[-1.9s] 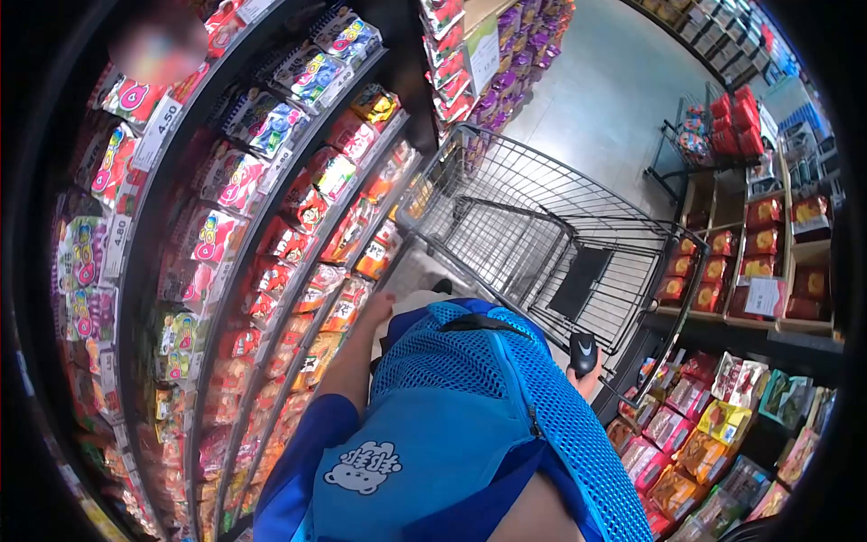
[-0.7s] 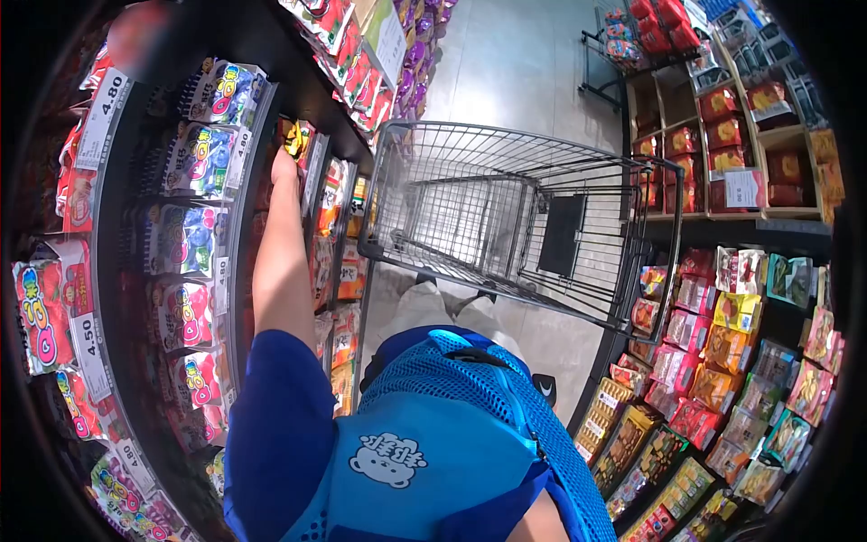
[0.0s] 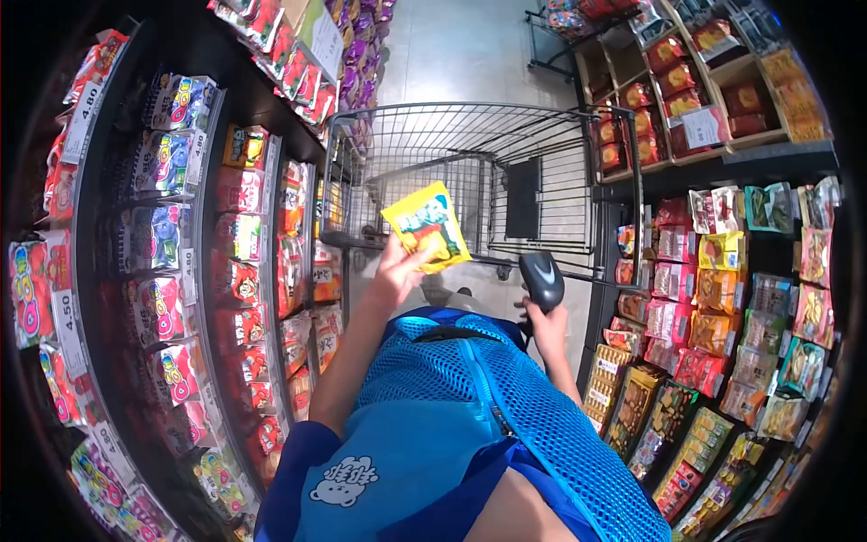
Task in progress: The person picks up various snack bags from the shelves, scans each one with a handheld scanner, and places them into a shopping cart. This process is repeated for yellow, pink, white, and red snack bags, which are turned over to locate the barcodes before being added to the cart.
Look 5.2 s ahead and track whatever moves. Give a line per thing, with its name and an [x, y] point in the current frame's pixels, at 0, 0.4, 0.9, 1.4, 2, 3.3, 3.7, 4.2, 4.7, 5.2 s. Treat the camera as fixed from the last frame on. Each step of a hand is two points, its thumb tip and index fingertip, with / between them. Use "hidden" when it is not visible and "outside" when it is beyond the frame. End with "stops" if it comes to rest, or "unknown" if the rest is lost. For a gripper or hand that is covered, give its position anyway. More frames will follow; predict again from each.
black handheld barcode scanner: [542, 279] [572, 276] [599, 303] [610, 301] [605, 287] [604, 292] [599, 289] [559, 311] [567, 332] [567, 331]
yellow snack bag: [427, 228] [519, 291] [541, 310] [543, 301] [503, 255] [505, 276] [500, 270] [455, 213] [448, 211] [431, 217]
left hand: [424, 249]/[422, 222] [528, 323]/[523, 286] [544, 343]/[545, 327] [546, 344]/[550, 317] [535, 303]/[532, 289] [555, 311]/[549, 295] [551, 305]/[550, 287] [505, 250]/[504, 229] [501, 250]/[500, 229] [478, 243]/[475, 229]
right hand: [526, 303]/[527, 295] [555, 299]/[559, 285] [582, 328]/[586, 306] [594, 322]/[599, 300] [587, 307]/[595, 292] [585, 318]/[582, 306] [581, 314]/[581, 301] [560, 329]/[565, 309] [564, 352]/[571, 332] [564, 353]/[569, 330]

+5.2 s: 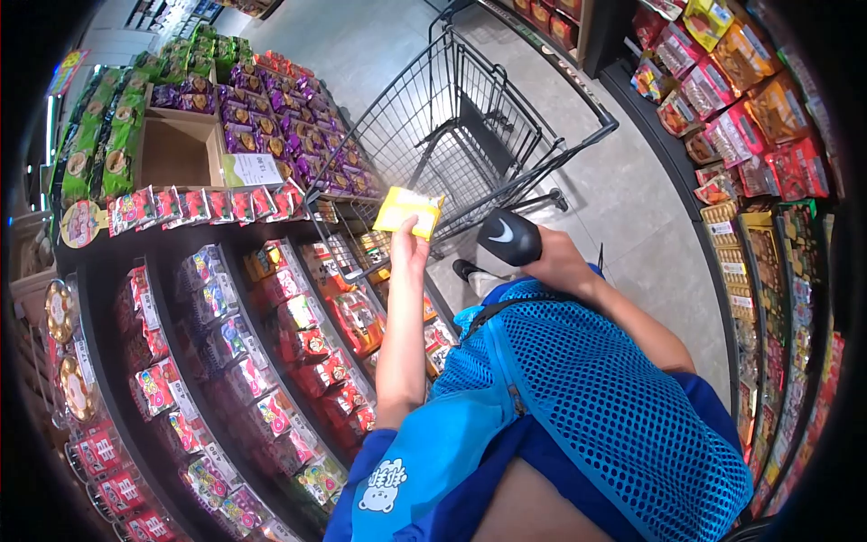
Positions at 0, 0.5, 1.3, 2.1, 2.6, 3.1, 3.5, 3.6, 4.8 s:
black handheld barcode scanner: [509, 237] [542, 240] [470, 257] [479, 239] [473, 199] [528, 169] [514, 177] [507, 181] [536, 200]
yellow snack bag: [409, 213] [441, 150] [455, 144] stops
pink and orange snack bag: [280, 286] [280, 286] [272, 286] [321, 279] [428, 254] [469, 217] [448, 214] [444, 215] [406, 201]
left hand: [411, 214]/[410, 204] [426, 180]/[415, 180] [285, 298]/[288, 302] [316, 287]/[319, 283] [401, 211]/[411, 216] [417, 237]/[456, 206] [447, 235]/[448, 212] [449, 232]/[447, 215] [437, 229]/[416, 215]
right hand: [522, 262]/[513, 234] [549, 264]/[552, 244] [482, 278]/[480, 257] [491, 263]/[490, 240] [473, 232]/[463, 209] [510, 199]/[511, 191] [496, 205]/[498, 194] [493, 210]/[495, 197] [542, 228]/[544, 215]

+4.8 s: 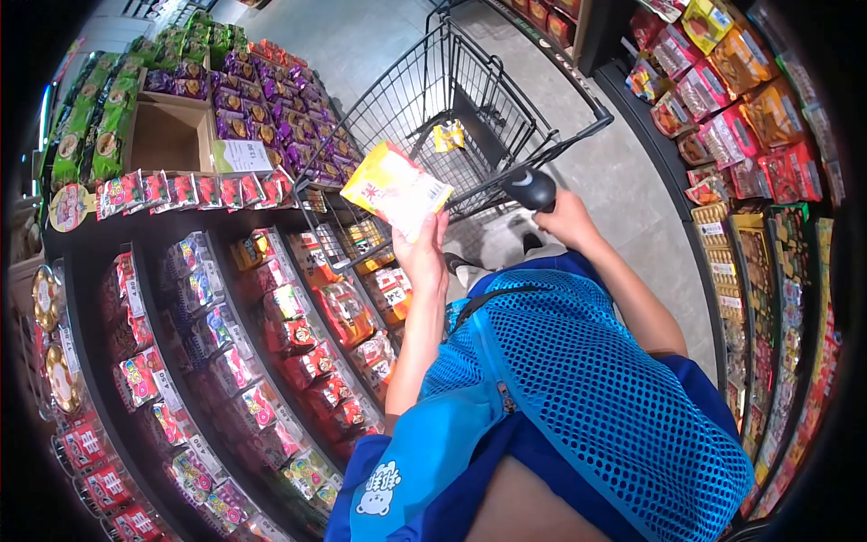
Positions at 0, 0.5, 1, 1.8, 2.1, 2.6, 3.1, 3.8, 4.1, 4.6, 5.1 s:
black handheld barcode scanner: [530, 190] [466, 211] [540, 219] [486, 227] [460, 236] [468, 237] [489, 232] [436, 186] [446, 176] [475, 163] [498, 209]
pink and orange snack bag: [397, 188] [384, 195] [409, 209] [457, 140] stops
white and blue snack bag: [284, 302] [284, 302] [284, 302] [284, 302] [284, 302] [280, 302] [270, 308] [397, 251] [413, 234] [424, 193] [390, 196]
left hand: [429, 215]/[408, 201] [418, 219]/[396, 209] [420, 214]/[419, 206] [367, 303]/[362, 299] [285, 312]/[276, 314] [280, 304]/[281, 313] [270, 319]/[278, 313] [364, 263]/[364, 274] [372, 230]/[367, 221] [448, 221]/[444, 199] [417, 219]/[404, 200]
right hand: [535, 218]/[536, 205] [482, 244]/[476, 229] [541, 249]/[542, 231] [493, 250]/[496, 238] [468, 258]/[470, 244] [475, 261]/[479, 246] [495, 256]/[500, 242] [436, 221]/[440, 200] [446, 214]/[440, 195] [471, 197]/[468, 184] [510, 233]/[508, 218]

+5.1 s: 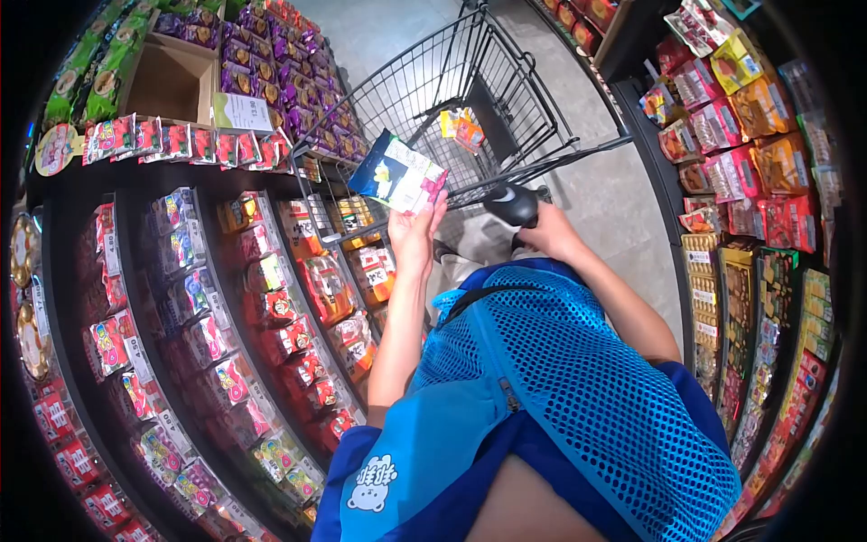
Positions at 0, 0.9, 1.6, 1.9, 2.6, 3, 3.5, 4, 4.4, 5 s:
black handheld barcode scanner: [512, 206] [556, 225] [523, 223] [486, 225] [474, 215] [423, 187] [490, 156] [506, 156] [508, 199] [481, 198]
white and blue snack bag: [398, 175] [408, 169] [483, 156] stops
red snack bag: [276, 308] [276, 308] [276, 308] [275, 307] [308, 267] [398, 236] [413, 176] [397, 180] [372, 173] [376, 181]
left hand: [431, 203]/[418, 181] [419, 177]/[421, 173] [355, 272]/[347, 267] [283, 302]/[282, 311] [306, 283]/[304, 281] [340, 234]/[369, 204] [379, 207]/[417, 175] [440, 214]/[415, 188] [416, 199]/[385, 178] [412, 200]/[390, 184]
right hand: [521, 232]/[520, 217] [558, 255]/[558, 239] [528, 248]/[531, 236] [496, 248]/[497, 234] [480, 240]/[483, 224] [428, 226]/[420, 199] [479, 199]/[471, 164] [511, 192]/[513, 168] [516, 228]/[513, 216] [494, 230]/[487, 213]

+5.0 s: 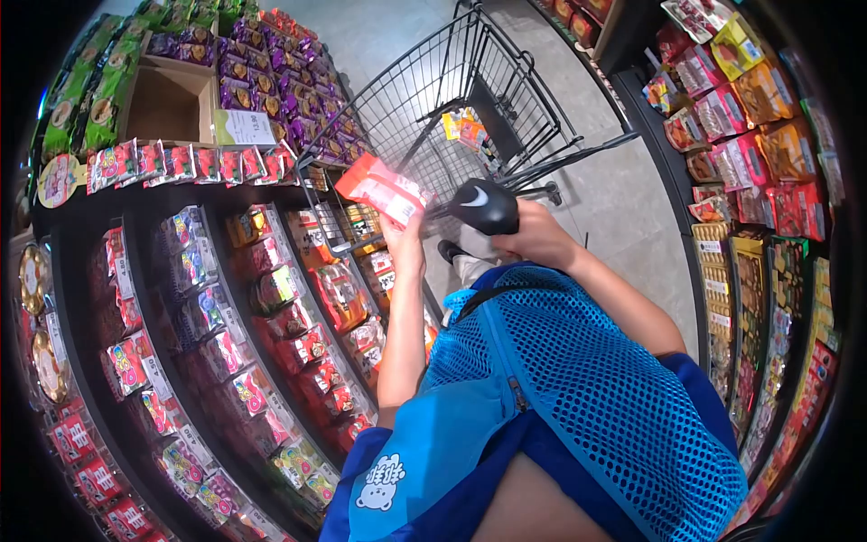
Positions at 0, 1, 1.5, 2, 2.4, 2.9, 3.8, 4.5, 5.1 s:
black handheld barcode scanner: [485, 207] [514, 224] [492, 231] [458, 191] [510, 179] [545, 182] [505, 231] [582, 238] [524, 211]
black wire shopping cart: [452, 119] [452, 119] [452, 119] [452, 119] [452, 119] [452, 119] [452, 119] [452, 119] [452, 149]
red snack bag: [382, 190] [458, 146] stops
red snack bag: [303, 350] [303, 350] [306, 347] [434, 250] [449, 203] [409, 195] [392, 189] [471, 250] [471, 250]
left hand: [417, 209]/[395, 194] [329, 311]/[312, 315] [305, 342]/[305, 343] [380, 270]/[381, 278] [392, 219]/[421, 188] [406, 203]/[407, 185] [386, 185]/[392, 176] [434, 183]/[418, 174] [436, 252]/[427, 231]
right hand: [499, 239]/[492, 222] [521, 249]/[523, 242] [500, 257]/[502, 240] [458, 231]/[453, 203] [503, 221]/[495, 188] [546, 216]/[546, 200] [514, 262]/[513, 242] [575, 265]/[581, 257] [527, 239]/[528, 225]

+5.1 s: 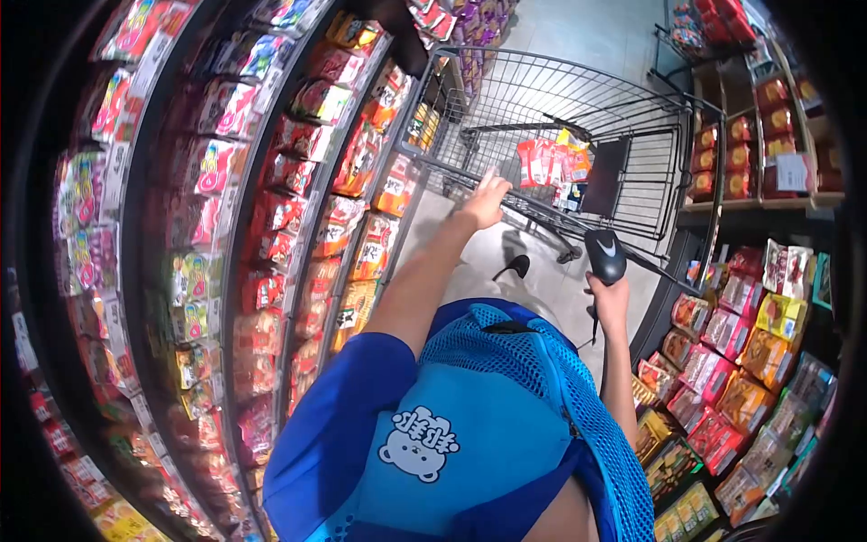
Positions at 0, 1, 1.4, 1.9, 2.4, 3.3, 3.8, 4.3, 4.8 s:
black handheld barcode scanner: [606, 256] [520, 319] [520, 330] [510, 342] [518, 352] [549, 404] [501, 392] [411, 399] [502, 421]
black wire shopping cart: [558, 152] [518, 208] stops
red snack bag: [283, 213] [283, 213] [283, 213] [294, 210] [398, 346] [491, 359] [404, 296] [385, 288] [442, 260]
left hand: [498, 209]/[509, 188] [437, 311]/[455, 284] [304, 238]/[288, 235] [278, 228]/[279, 222] [347, 330]/[349, 342] [486, 391]/[488, 360] [387, 308]/[404, 293] [367, 301]/[377, 283] [447, 268]/[452, 254]
right hand: [588, 276]/[595, 267] [510, 338]/[534, 313] [506, 350]/[531, 322] [499, 364]/[529, 334] [500, 373]/[508, 358] [518, 415]/[532, 401] [490, 411]/[500, 399] [407, 421]/[414, 410] [483, 435]/[492, 428]

